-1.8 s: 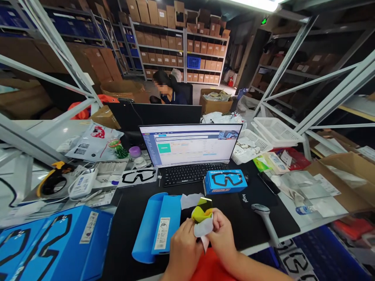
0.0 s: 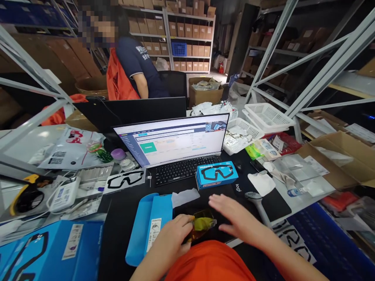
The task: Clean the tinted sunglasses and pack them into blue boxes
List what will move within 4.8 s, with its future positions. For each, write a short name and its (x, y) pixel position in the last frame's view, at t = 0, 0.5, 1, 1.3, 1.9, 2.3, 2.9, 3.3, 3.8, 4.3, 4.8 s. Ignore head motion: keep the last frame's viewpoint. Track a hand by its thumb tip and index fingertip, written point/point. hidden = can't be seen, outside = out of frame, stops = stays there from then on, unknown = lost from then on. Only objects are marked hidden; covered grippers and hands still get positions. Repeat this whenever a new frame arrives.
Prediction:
yellow tinted sunglasses lens: (203, 222) (219, 215) (229, 219) (224, 210) (225, 225) (217, 241) (205, 240) (205, 242) (199, 238) (197, 245) (197, 243)
translucent lens sleeve: (185, 197) (191, 195) (187, 201) (184, 206) (192, 234) (193, 248) (189, 246) (193, 244) (191, 237) (194, 238) (195, 234)
left hand: (184, 237)/(194, 232) (193, 201)/(193, 188) unknown
right hand: (224, 223)/(212, 202) (235, 227)/(226, 203) (247, 235)/(241, 211) (242, 222)/(239, 198) (247, 220)/(240, 202) (238, 232)/(215, 220) (228, 232)/(199, 222) (229, 228)/(198, 223) (212, 228)/(188, 225) (202, 243)/(184, 252) (196, 246)/(172, 250)

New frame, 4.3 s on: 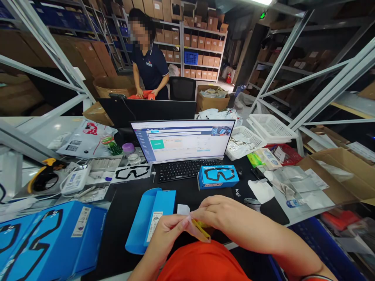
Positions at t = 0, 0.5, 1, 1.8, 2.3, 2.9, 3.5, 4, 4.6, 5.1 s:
yellow tinted sunglasses lens: (200, 229) (201, 227) (191, 210) (189, 209) (190, 216) (206, 226) (203, 220) (201, 224) (201, 220) (203, 224)
translucent lens sleeve: (195, 229) (197, 226) (189, 216) (186, 216) (189, 210) (206, 225) (203, 220) (201, 223) (201, 220) (203, 224)
left hand: (190, 218)/(196, 232) (190, 219)/(197, 227) (182, 212)/(188, 217) (179, 214)/(184, 213) (181, 204)/(186, 202) (207, 214)/(212, 211) (181, 238)/(185, 220) (186, 235)/(195, 218) (187, 233)/(193, 215) (187, 234)/(190, 218)
right hand: (207, 224)/(190, 229) (201, 226)/(181, 226) (193, 236)/(190, 191) (197, 210)/(197, 192) (203, 211)/(189, 212) (209, 222)/(200, 210) (213, 217)/(213, 217) (215, 225)/(212, 229) (205, 237)/(207, 215) (222, 239)/(213, 232)

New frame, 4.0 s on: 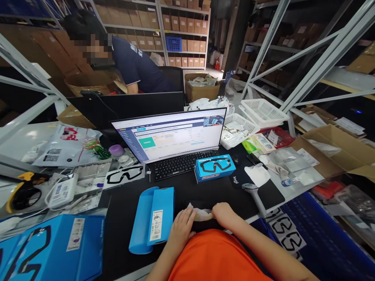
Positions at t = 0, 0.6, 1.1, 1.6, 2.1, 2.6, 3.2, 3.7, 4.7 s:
yellow tinted sunglasses lens: (202, 215) (201, 212) (204, 216) (206, 209) hidden hidden hidden hidden hidden
black zippered glasses case: (202, 221) (205, 214) (210, 211) (219, 208) (228, 208) (218, 209) (207, 213) (192, 223) (207, 224)
left hand: (188, 228)/(195, 211) (190, 226)/(193, 208) (189, 227)/(190, 211) (198, 223)/(204, 199) (200, 221)/(206, 205) (204, 222)/(207, 201) (192, 214)/(194, 217) (216, 221)/(217, 210) (209, 237)/(207, 208)
right hand: (216, 214)/(214, 218) (207, 227)/(207, 206) (223, 226)/(214, 221) (215, 231)/(209, 207) (231, 215)/(226, 209) (208, 225)/(204, 200) (224, 221)/(217, 202) (211, 221)/(201, 211) (232, 210)/(224, 211)

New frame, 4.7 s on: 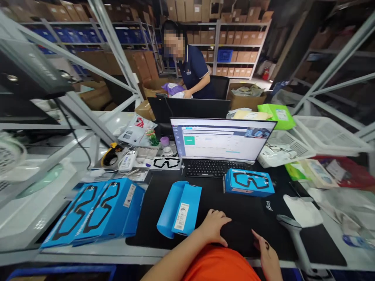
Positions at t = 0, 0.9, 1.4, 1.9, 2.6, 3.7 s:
black zippered glasses case: (239, 236) (244, 238) (245, 228) (241, 239) (243, 244) (211, 222)
blue sunglasses box: (183, 208) (183, 208) (185, 209) (187, 209) (199, 222) (209, 217)
left hand: (230, 253)/(233, 221) (237, 261)/(241, 221) unknown
right hand: (263, 238)/(250, 233) (251, 238)/(250, 209) (260, 232)/(259, 214) (260, 251)/(257, 220) (269, 249)/(262, 222) (224, 217)/(225, 208)

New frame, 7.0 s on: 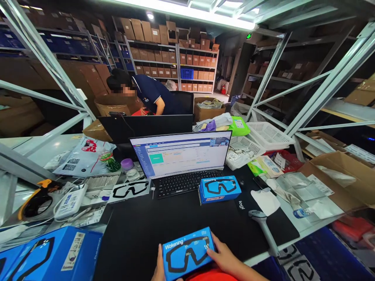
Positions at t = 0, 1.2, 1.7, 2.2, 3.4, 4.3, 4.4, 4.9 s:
blue sunglasses box: (187, 253) (172, 211) (160, 224) stops
blue sunglasses box: (50, 254) (50, 254) (50, 254) outside (188, 277) (170, 270) (172, 270) (156, 263)
black zippered glasses case: hidden hidden hidden hidden hidden (172, 280) (175, 279) (165, 274)
left hand: (177, 272)/(155, 242) (171, 223)/(157, 209) outside outside outside/(183, 280) outside/(146, 270) outside/(149, 277) (155, 279)/(149, 271)
right hand: (205, 248)/(205, 228) (189, 229)/(185, 221) unknown

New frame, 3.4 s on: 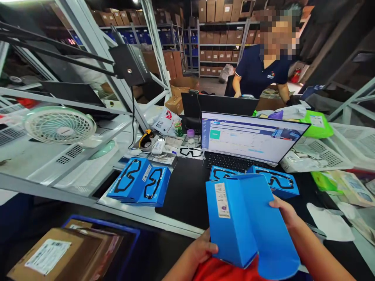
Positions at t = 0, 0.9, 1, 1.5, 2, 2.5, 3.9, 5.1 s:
blue sunglasses box: (237, 220) (219, 211) (219, 213) (209, 202) (207, 200) (206, 198) (211, 202) (217, 211)
black zippered glasses case: hidden (219, 218) (220, 220) (213, 212) (218, 206) (217, 209) (261, 204) (262, 204)
left hand: (217, 251)/(229, 222) (205, 232)/(197, 205) (207, 235)/(199, 210) (205, 212)/(200, 206) unknown
right hand: (262, 198)/(246, 188) (212, 191)/(213, 194) (210, 195)/(210, 197) (197, 186)/(194, 187) (209, 225)/(206, 212) (214, 233)/(217, 233) (262, 203)/(257, 203) unknown

